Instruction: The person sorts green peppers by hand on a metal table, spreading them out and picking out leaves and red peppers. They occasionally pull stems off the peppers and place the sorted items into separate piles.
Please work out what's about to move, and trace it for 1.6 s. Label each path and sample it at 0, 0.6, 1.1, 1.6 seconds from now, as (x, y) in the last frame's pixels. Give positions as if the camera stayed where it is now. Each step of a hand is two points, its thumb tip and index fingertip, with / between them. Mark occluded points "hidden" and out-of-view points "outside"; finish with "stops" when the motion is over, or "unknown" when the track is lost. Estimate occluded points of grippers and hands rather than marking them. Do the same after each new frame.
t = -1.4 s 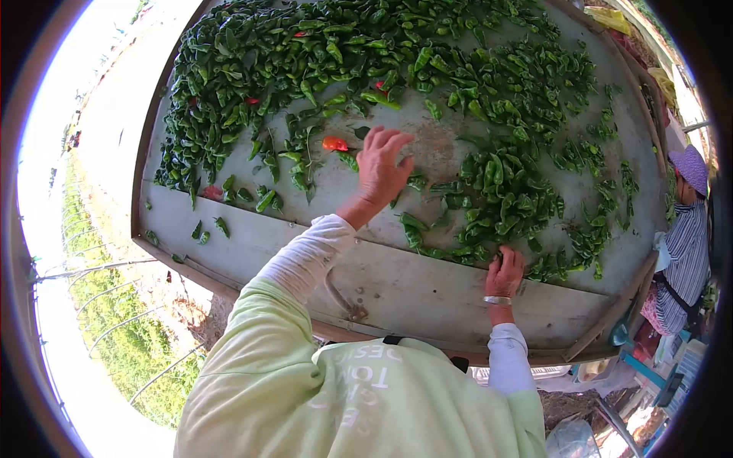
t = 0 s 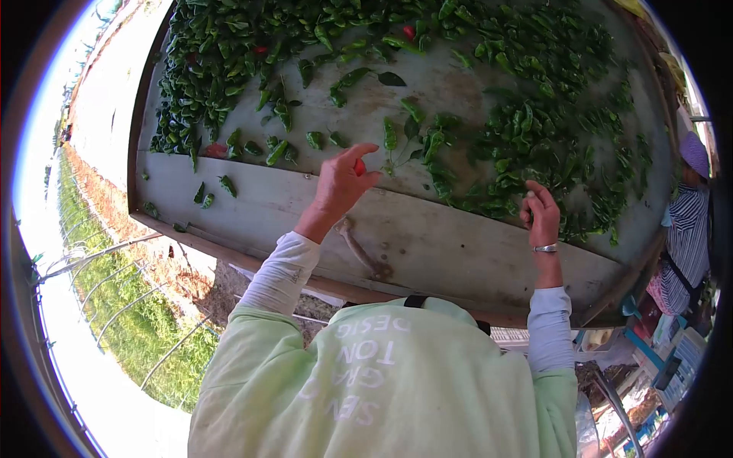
red pepper: (360, 167) (414, 204) (392, 315) (252, 313)
leafy pepper stem: (407, 143) (464, 207) (433, 336) (284, 320)
green pepper: (391, 135) (402, 245) (483, 221) (537, 203)
left hand: (371, 169)/(368, 157) (432, 207)/(433, 213) (400, 336)/(395, 334) (264, 325)/(264, 325)
right hand: (530, 194)/(530, 181) (443, 231)/(455, 205) (425, 341)/(430, 328) (543, 192)/(548, 185)

